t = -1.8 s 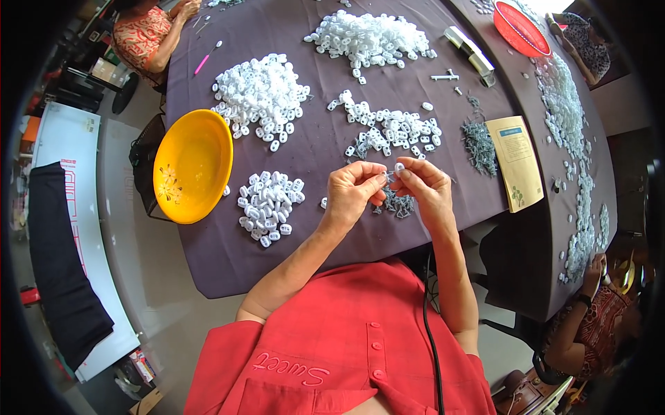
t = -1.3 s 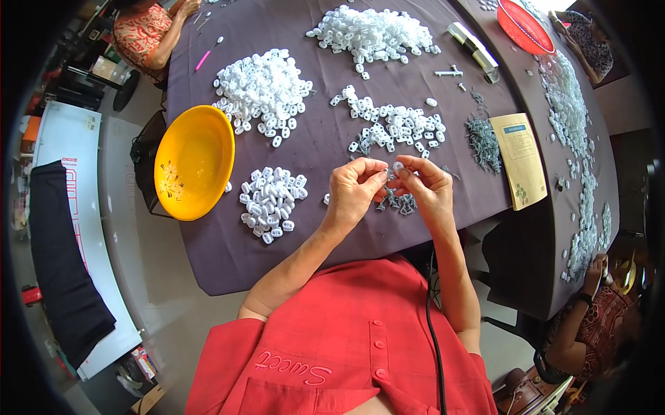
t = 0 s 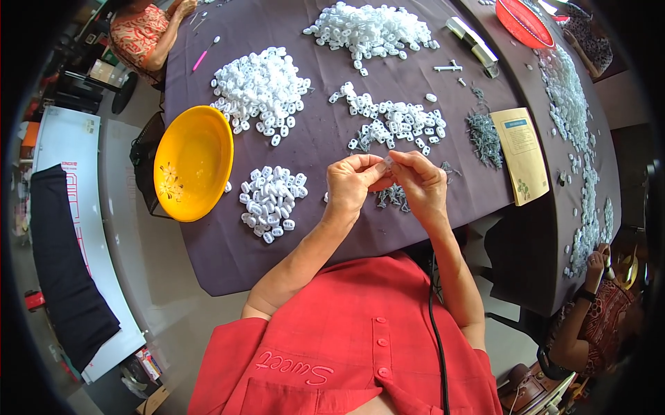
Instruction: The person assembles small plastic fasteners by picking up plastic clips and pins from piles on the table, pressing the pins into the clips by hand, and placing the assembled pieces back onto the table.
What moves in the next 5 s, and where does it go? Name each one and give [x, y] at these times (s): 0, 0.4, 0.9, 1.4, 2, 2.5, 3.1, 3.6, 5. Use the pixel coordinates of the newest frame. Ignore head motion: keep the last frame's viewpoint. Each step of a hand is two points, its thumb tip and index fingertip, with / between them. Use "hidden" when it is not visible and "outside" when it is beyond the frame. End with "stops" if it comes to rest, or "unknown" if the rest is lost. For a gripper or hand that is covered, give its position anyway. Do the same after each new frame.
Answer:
white plastic clip cap: [389, 160] [393, 164] [392, 168] [387, 175] [387, 176] [383, 178] [378, 173] [365, 170] hidden
left hand: [384, 161]/[386, 160] [381, 163]/[384, 163] [383, 165]/[386, 168] [379, 166]/[386, 171] [378, 167]/[385, 171] [376, 171]/[382, 172] [369, 168]/[378, 169] [359, 167]/[365, 170] [354, 148]/[351, 141]
right hand: [392, 169]/[389, 154] [392, 172]/[393, 151] [390, 174]/[388, 154] [385, 179]/[385, 163] [386, 178]/[382, 163] [383, 179]/[380, 167] [379, 177]/[378, 163] [418, 162]/[415, 152] [412, 170]/[413, 167]

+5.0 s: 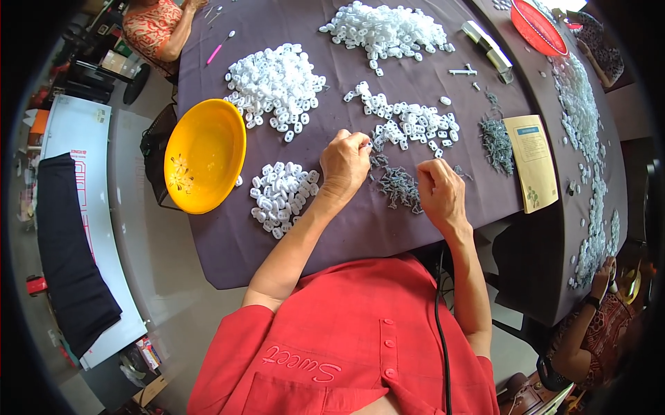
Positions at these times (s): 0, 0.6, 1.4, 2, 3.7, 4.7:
white plastic clip base: [369, 146] [392, 171] [393, 170] [393, 173] [388, 185] [387, 182]
left hand: [367, 148]/[365, 140] [393, 171]/[394, 166] [391, 168]/[389, 167] [390, 170]/[393, 169] [386, 184]/[387, 184] [383, 178]/[384, 179]
right hand: [425, 172]/[425, 170] [402, 171]/[402, 168] [400, 170]/[401, 166] [401, 172]/[400, 167] [396, 185]/[395, 174] [418, 133]/[414, 123]

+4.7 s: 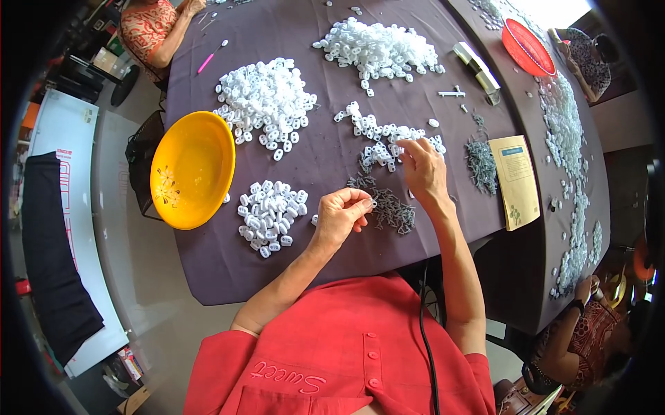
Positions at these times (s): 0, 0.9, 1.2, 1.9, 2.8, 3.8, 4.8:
white plastic clip base: [373, 203] [387, 198] [382, 201] [379, 203] [381, 200] hidden hidden
left hand: [370, 199]/[371, 200] [380, 196]/[383, 195] [375, 195]/[379, 195] [375, 200]/[377, 203] [378, 198]/[380, 200] stops
right hand: [404, 155]/[401, 145] [392, 199]/[387, 190] [387, 204]/[381, 194] [397, 195]/[395, 186] [390, 198]/[387, 189] [388, 203]/[388, 187] [381, 205]/[380, 192]

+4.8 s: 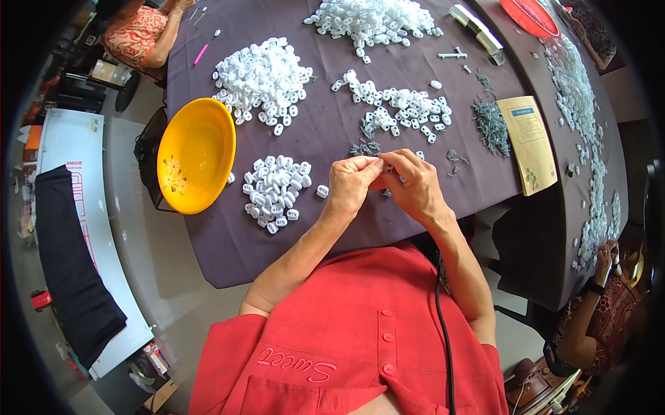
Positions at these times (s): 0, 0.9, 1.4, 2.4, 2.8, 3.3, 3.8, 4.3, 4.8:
white plastic clip cap: [387, 166] [371, 167] [373, 174] [338, 172] [325, 172] hidden hidden hidden hidden
left hand: [379, 160]/[386, 162] [368, 163]/[376, 165] [365, 169]/[374, 170] [359, 171]/[367, 172] [320, 166]/[325, 174] [328, 177]/[325, 174] [318, 177]/[322, 169] [341, 179]/[344, 170] [342, 174]/[345, 168]
right hand: [387, 170]/[385, 157] [374, 173]/[373, 162] [375, 177]/[372, 163] [367, 178]/[365, 168] [384, 175]/[381, 161] [378, 188]/[375, 181] [432, 164]/[429, 160] [399, 150]/[398, 148] [405, 161]/[405, 163]

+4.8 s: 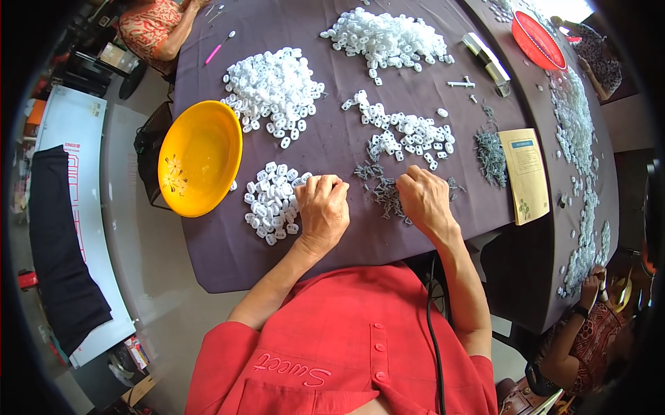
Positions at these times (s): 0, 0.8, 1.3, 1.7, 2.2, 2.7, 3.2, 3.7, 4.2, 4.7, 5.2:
small gray pin: hidden hidden hidden hidden hidden hidden [431, 169] [402, 175] [402, 180] [399, 184] [393, 184]
left hand: [344, 193]/[347, 187] [406, 133]/[404, 127] [416, 135]/[416, 129] [418, 135]/[417, 135] [376, 149]/[375, 148] [391, 156]/[391, 151] [401, 157]/[399, 157] [398, 173]/[400, 177] [394, 178]/[397, 180] [396, 182]/[396, 184] [390, 187]/[393, 189]
right hand: [405, 185]/[406, 187] [421, 183]/[422, 180] [420, 183]/[420, 179] [422, 183]/[421, 180] [434, 187]/[434, 183] [432, 180]/[431, 176] [436, 175]/[435, 169] [404, 178]/[405, 174] [408, 182]/[406, 176] [404, 187]/[403, 180] [398, 191]/[400, 183]

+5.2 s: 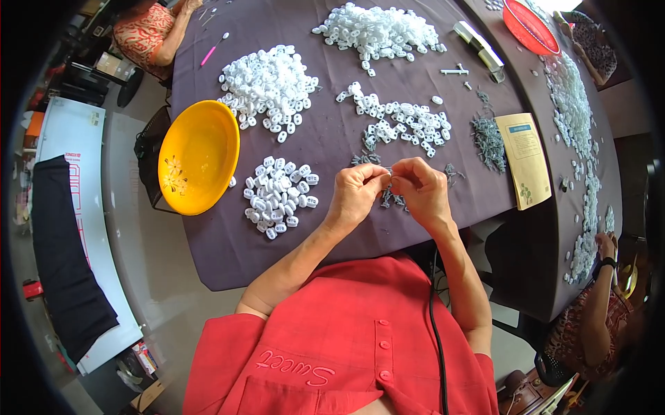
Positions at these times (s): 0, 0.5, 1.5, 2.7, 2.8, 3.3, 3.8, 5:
white plastic clip base: [390, 174] [381, 195] [371, 190] [371, 190] [370, 190] [368, 185] [371, 179] [389, 158]
small gray pin: [391, 172] [382, 193] hidden hidden hidden hidden hidden hidden
left hand: [388, 175]/[391, 177] [380, 191]/[382, 192] [368, 184]/[371, 184] [366, 188]/[370, 187] [365, 188]/[369, 187] [362, 183]/[366, 184] [366, 176]/[369, 177] [379, 154]/[384, 154]
right hand: [396, 179]/[397, 170] [388, 193]/[389, 184] [373, 143]/[362, 136] [387, 165]/[376, 156] [407, 160]/[402, 153] [421, 172]/[421, 165] [402, 166]/[402, 163] [401, 160]/[397, 147]

